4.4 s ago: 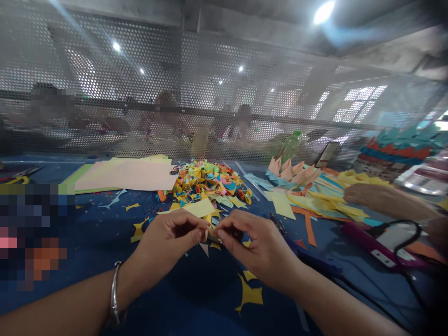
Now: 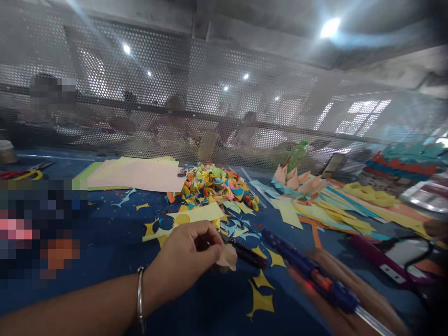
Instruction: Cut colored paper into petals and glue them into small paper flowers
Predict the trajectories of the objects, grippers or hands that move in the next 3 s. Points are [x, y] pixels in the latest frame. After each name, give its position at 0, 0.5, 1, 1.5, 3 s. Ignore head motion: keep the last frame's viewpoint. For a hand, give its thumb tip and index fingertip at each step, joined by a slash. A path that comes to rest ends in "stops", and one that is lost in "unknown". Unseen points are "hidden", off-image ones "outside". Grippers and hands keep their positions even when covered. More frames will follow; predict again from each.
small peach paper petal: [227, 257] [226, 241] [224, 240] [225, 244] [221, 238]
blue hot glue gun: hidden [297, 249] [307, 251] stops
left hand: [224, 251]/[222, 252] [224, 238]/[219, 242] [224, 231]/[219, 240] [229, 239]/[222, 242] [220, 234]/[216, 229]

